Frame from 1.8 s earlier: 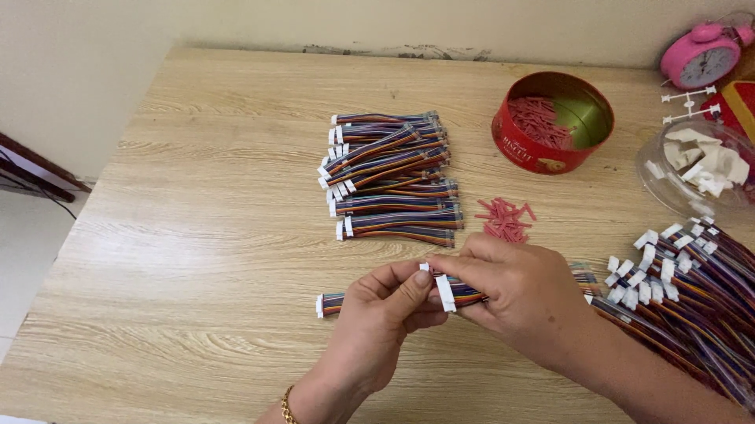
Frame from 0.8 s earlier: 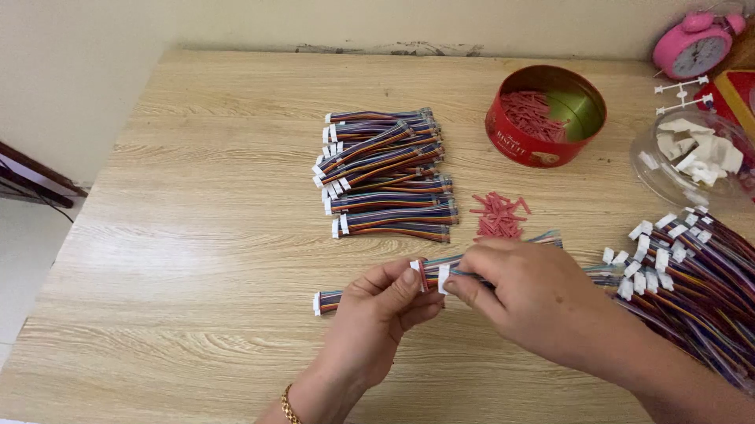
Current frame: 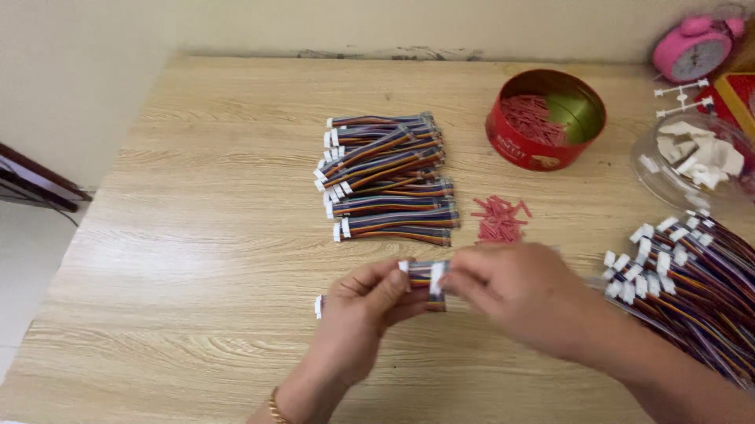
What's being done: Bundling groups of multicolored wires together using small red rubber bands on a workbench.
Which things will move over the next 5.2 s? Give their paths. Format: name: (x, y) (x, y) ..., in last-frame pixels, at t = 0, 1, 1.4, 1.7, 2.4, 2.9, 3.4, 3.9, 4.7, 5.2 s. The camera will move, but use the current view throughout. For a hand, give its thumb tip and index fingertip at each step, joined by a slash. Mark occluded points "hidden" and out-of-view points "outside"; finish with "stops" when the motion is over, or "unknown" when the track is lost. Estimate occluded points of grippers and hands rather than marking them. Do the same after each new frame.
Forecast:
multicolored wire harness with white connector: (513, 280) (569, 224) (554, 254) (554, 253) (546, 285) (480, 280) (469, 272) (472, 262) (479, 277) (553, 301)
multicolored wire harness with white connector: (472, 266) (411, 278) stops
multicolored wire harness with white connector: hidden (385, 195) (346, 216) (352, 217) (429, 227) (471, 235) (460, 235) (463, 236) (463, 248) (466, 276)
small red band: hidden hidden hidden hidden (484, 246) (420, 254) (412, 260) hidden hidden hidden
left hand: (400, 276)/(414, 272) (333, 203)/(325, 189) (299, 229)/(301, 216) (310, 225)/(304, 214) (365, 252)/(370, 246) (388, 256)/(395, 246) (392, 255)/(395, 243) (402, 261)/(398, 242) (410, 266)/(399, 240) (398, 255)/(399, 241)
right hand: (445, 286)/(455, 279) (522, 225)/(521, 208) (501, 259)/(524, 251) (505, 252)/(525, 246) (498, 246)/(486, 241) (432, 272)/(417, 242) (423, 275)/(405, 242) (428, 273)/(414, 236) (428, 298)/(415, 249) (470, 299)/(454, 260)

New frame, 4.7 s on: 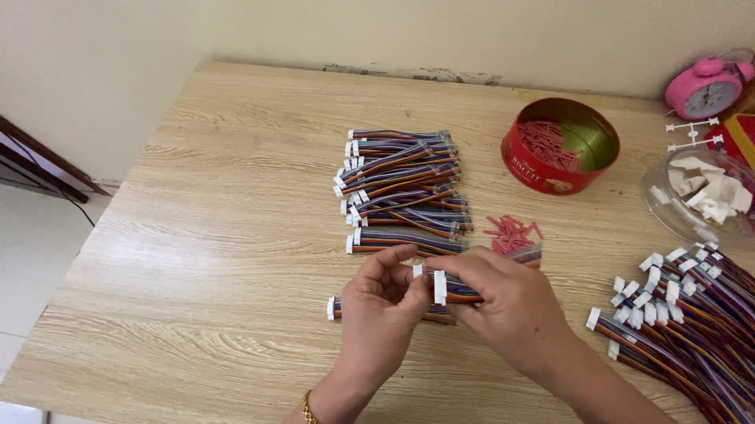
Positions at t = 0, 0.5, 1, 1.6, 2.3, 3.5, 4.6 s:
multicolored wire harness with white connector: (495, 294) (570, 323) (516, 320) (505, 305) (510, 303) (504, 297) (501, 302)
multicolored wire harness with white connector: (480, 265) (482, 293) (509, 263) (504, 261) (506, 263) (499, 261) (489, 255)
left hand: (426, 279)/(416, 253) (414, 267)/(415, 254) (419, 271)/(421, 255) (424, 281)/(426, 264) (427, 281)/(430, 269) (430, 285)/(423, 260) (417, 276)/(419, 264)
right hand: (443, 312)/(434, 263) (486, 316)/(473, 275) (461, 325)/(433, 250) (450, 321)/(431, 266) (456, 322)/(442, 266) (443, 301)/(433, 274) (450, 299)/(441, 259)

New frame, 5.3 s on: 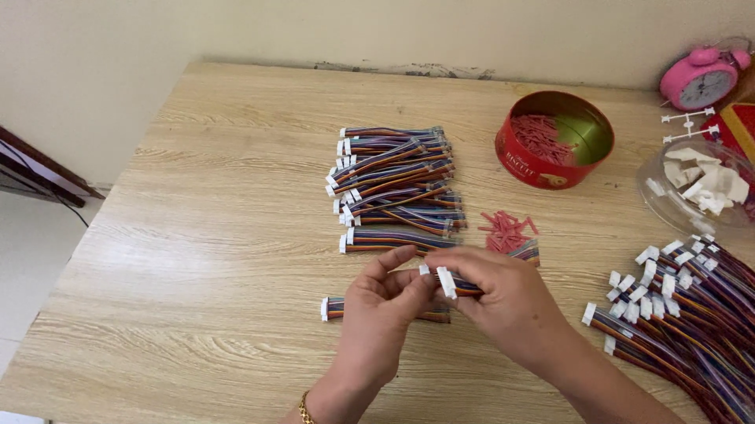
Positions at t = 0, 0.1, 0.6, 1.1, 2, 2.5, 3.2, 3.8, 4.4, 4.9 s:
multicolored wire harness with white connector: (490, 292) (489, 295) (492, 294) (498, 296) (523, 311) (516, 319) (512, 323) (500, 314) (508, 301) (508, 301)
multicolored wire harness with white connector: (481, 261) (481, 262) (476, 268) (487, 258) (511, 261) (508, 271) (508, 271) (493, 268) stops
small red band: hidden hidden hidden (429, 276) hidden hidden hidden hidden (437, 289) (435, 285)
left hand: (425, 277)/(415, 251) (425, 278)/(417, 253) (421, 276)/(417, 253) (413, 277)/(426, 274) (426, 285)/(429, 280) (431, 288)/(425, 286) (431, 293)/(421, 285) (432, 287)/(437, 288) (424, 288)/(439, 276) (428, 285)/(439, 273)
right hand: (442, 300)/(431, 260) (439, 304)/(426, 261) (438, 307)/(429, 258) (462, 305)/(434, 259) (459, 308)/(439, 275) (462, 320)/(439, 282) (453, 320)/(435, 286) (453, 315)/(437, 277) (454, 318)/(441, 271) (456, 314)/(442, 270)

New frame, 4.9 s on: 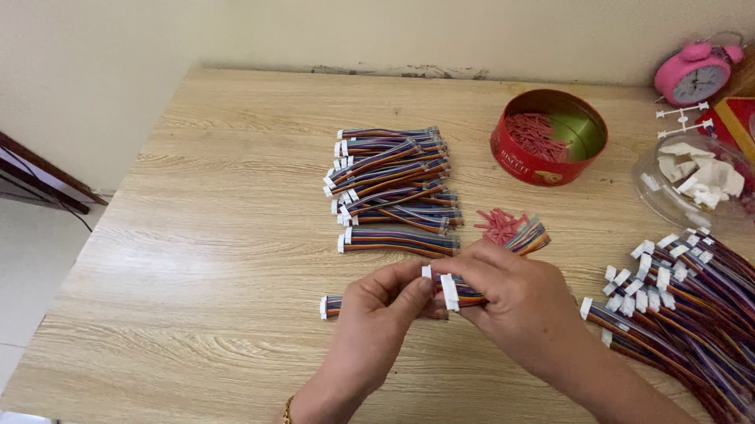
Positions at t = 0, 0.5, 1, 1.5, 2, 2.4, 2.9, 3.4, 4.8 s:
multicolored wire harness with white connector: (505, 294) (513, 300) (534, 293) (537, 289) (526, 288) (527, 287) (534, 289) (530, 292) (492, 291)
multicolored wire harness with white connector: (490, 259) (493, 259) (496, 262) (485, 266) (468, 263) (479, 269) (495, 276) (486, 276) (399, 303)
small red band: (432, 280) (430, 277) (429, 274) (437, 295) (434, 295) (433, 292) (438, 296) (438, 305) hidden
left hand: (426, 281)/(437, 268) (421, 277)/(428, 268) (427, 285)/(434, 269) (430, 303)/(438, 285) (428, 301)/(437, 286) (425, 297)/(437, 281) (425, 300)/(438, 284) (431, 312)/(442, 294) (358, 281)/(352, 261)
right hand: (454, 309)/(439, 265) (456, 317)/(458, 269) (463, 299)/(473, 288) (451, 300)/(466, 289) (453, 301)/(461, 293) (442, 296)/(461, 289) (462, 304)/(477, 304) (454, 308)/(467, 302) (445, 289)/(439, 268)

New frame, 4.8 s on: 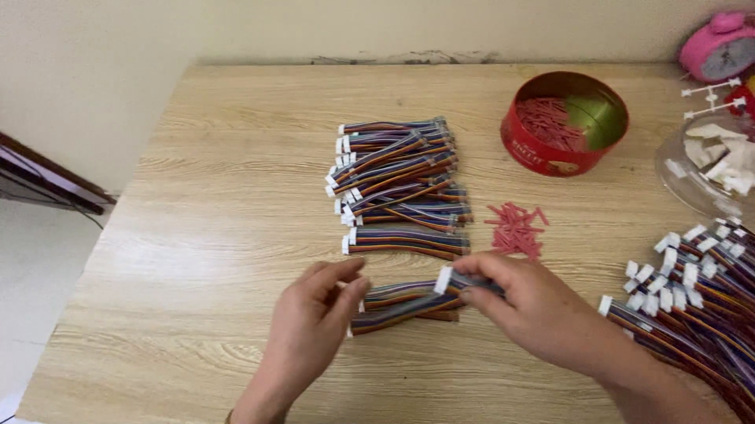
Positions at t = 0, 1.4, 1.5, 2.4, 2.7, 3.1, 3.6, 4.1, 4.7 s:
multicolored wire harness with white connector: (395, 314) (409, 253) (413, 247) (446, 251) (453, 245) (450, 218) (462, 226) (461, 228) (476, 241)
left hand: (368, 285)/(363, 264) (344, 276)/(353, 272) (353, 273)/(362, 268) (384, 261)/(393, 258) (392, 257)/(394, 259) (382, 247)/(390, 251) (397, 254)/(408, 255) (397, 258)/(407, 257) (410, 266)/(421, 269)
right hand: (458, 293)/(452, 270) (519, 240)/(524, 241) (530, 239)/(531, 235) (507, 255)/(498, 259) (516, 244)/(510, 245) (581, 219)/(573, 219) (423, 277)/(419, 248) (421, 278)/(414, 246) (418, 284)/(415, 251)

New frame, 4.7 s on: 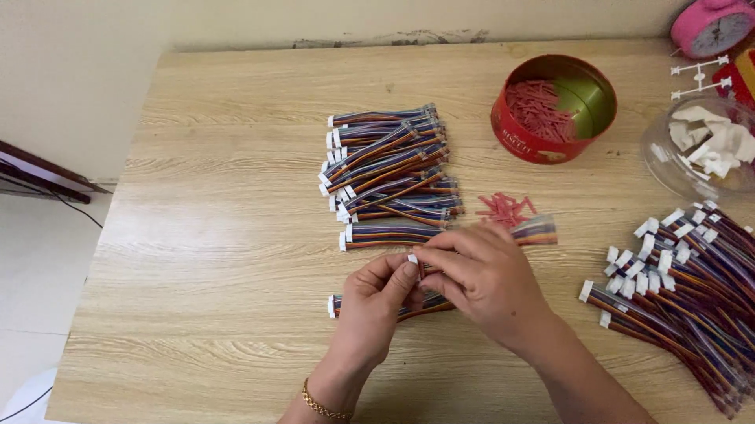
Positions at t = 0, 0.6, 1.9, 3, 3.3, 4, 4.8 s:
multicolored wire harness with white connector: (484, 243) (476, 259) (492, 260) (450, 252) (418, 248) (394, 243) (457, 241)
multicolored wire harness with white connector: hidden hidden (374, 150) (374, 150) (374, 150) (379, 139) (492, 265)
left hand: (413, 265)/(425, 266) (410, 273)/(418, 273) (417, 275)/(413, 275) (387, 268)/(392, 261) (362, 270)/(372, 274) (340, 266)/(348, 262) (400, 280)/(408, 271)
right hand: (424, 287)/(420, 254) (423, 298)/(415, 259) (432, 291)/(420, 262) (395, 281)/(386, 258) (380, 285)/(364, 254) (342, 150)/(346, 146) (417, 276)/(432, 261)

